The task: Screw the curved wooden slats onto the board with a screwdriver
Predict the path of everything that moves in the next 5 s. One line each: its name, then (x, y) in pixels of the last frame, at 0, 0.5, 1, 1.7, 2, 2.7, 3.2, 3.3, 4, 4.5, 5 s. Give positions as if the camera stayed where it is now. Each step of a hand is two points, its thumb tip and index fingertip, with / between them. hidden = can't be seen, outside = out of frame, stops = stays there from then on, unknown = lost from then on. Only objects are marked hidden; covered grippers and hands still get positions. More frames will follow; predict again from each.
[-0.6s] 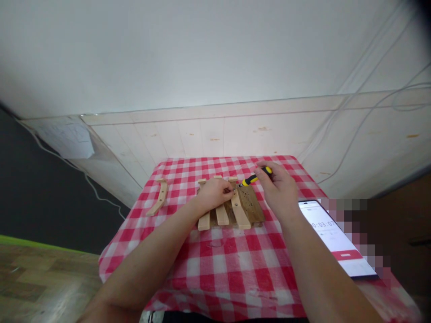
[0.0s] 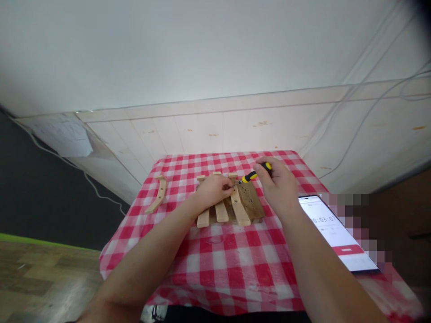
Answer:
yellow and black screwdriver: (252, 175) (238, 172) (235, 171) (236, 169) (236, 172) (237, 169) (235, 172) (236, 174) (235, 167) (243, 169) (239, 171)
right hand: (256, 166)/(254, 165) (231, 162)/(228, 157) (232, 164)/(225, 157) (234, 164)/(228, 158) (234, 167)/(228, 161) (228, 158)/(243, 159) (227, 164)/(230, 162) (239, 174)/(239, 177) (228, 156)/(244, 161) (248, 168)/(244, 168) (238, 167)/(246, 171)

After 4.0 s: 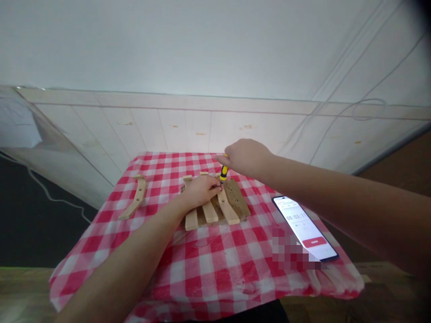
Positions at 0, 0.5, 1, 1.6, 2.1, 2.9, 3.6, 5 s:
yellow and black screwdriver: (224, 170) (232, 172) (229, 174) (226, 173) (225, 173) (230, 177) (224, 177) (231, 176)
right hand: (219, 158)/(234, 163) (238, 170)/(233, 170) (228, 169)/(236, 174) (220, 159)/(235, 165) (217, 163)/(229, 163) (224, 167)/(239, 170) (221, 172)/(218, 168) (228, 166)/(228, 163)

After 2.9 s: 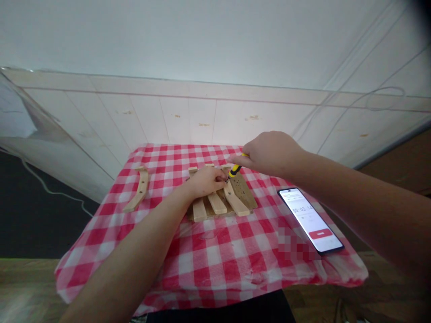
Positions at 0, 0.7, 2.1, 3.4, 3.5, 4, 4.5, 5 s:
left hand: (223, 184)/(224, 186) (223, 183)/(224, 186) (224, 183)/(228, 184) (224, 183)/(225, 185) (224, 183)/(225, 183) (223, 182)/(226, 184) (222, 182)/(225, 184) (193, 154)/(195, 155)
right hand: (231, 157)/(246, 160) (228, 162)/(224, 158) (235, 156)/(233, 153) (228, 163)/(240, 165) (225, 158)/(241, 160) (227, 154)/(245, 162) unknown

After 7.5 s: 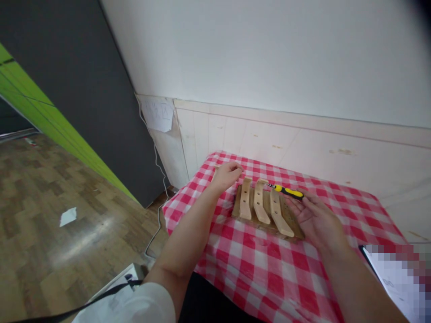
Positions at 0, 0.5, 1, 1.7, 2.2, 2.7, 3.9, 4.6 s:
yellow and black screwdriver: (285, 190) (293, 196) (289, 197) (281, 196) (286, 189) (321, 192) (317, 229) (309, 205)
curved wooden slat: (215, 173) (215, 173) (215, 173) (208, 168) (254, 157) (247, 177) (300, 214) (298, 215)
left hand: (239, 171)/(243, 173) (244, 185)/(246, 186) (247, 185)/(249, 188) (220, 179)/(209, 166) (249, 173)/(247, 152) (248, 163)/(253, 171) (301, 194)/(288, 209) (274, 167)/(275, 178)
right hand: (301, 198)/(299, 191) (307, 200)/(305, 192) (305, 199)/(303, 193) (300, 198)/(298, 192) (310, 195)/(308, 190) (336, 189)/(332, 189) (305, 197)/(305, 211) (300, 202)/(296, 201)

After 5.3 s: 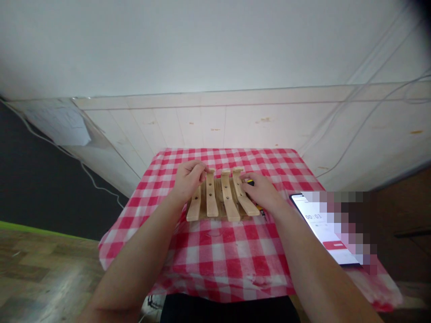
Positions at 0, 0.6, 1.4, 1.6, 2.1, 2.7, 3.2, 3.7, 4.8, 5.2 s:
yellow and black screwdriver: (255, 197) (259, 201) (255, 191) (258, 187) (267, 175) (249, 187) (251, 190) (254, 193) (257, 196) (252, 203)
left hand: (204, 166)/(208, 174) (177, 156)/(182, 164) (186, 203)/(183, 204) (185, 200)/(180, 203) (229, 197)/(231, 198) (233, 188)/(234, 191) (240, 187)/(240, 189) (235, 191)/(236, 194) (235, 185)/(232, 190) (234, 182)/(231, 187)
right hand: (242, 184)/(238, 178) (243, 179)/(242, 179) (251, 168)/(254, 173) (258, 170)/(259, 173) (273, 157)/(270, 162) (251, 171)/(249, 176) unknown

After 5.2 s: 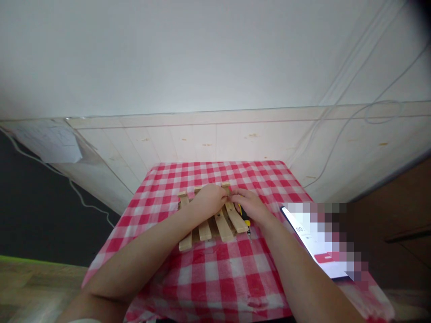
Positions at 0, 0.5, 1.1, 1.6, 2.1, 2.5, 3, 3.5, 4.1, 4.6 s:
yellow and black screwdriver: (244, 218) (243, 217) (243, 220) (243, 220) (243, 220) (243, 220) (248, 201) (237, 180) stops
left hand: (226, 197)/(224, 202) (224, 205)/(220, 209) (226, 204)/(227, 204) (226, 203)/(227, 199) (227, 215)/(234, 212) (224, 220)/(237, 210) (222, 220)/(233, 207) (225, 217)/(229, 211) (222, 216)/(230, 209) (221, 211)/(221, 214)
right hand: (231, 199)/(230, 201) (228, 197)/(225, 199) (227, 198)/(227, 202) (228, 198)/(229, 203) (229, 197)/(226, 200) (228, 199)/(226, 201) (253, 188)/(250, 182) (236, 178)/(234, 172) (236, 182)/(234, 177) (237, 177)/(237, 178)

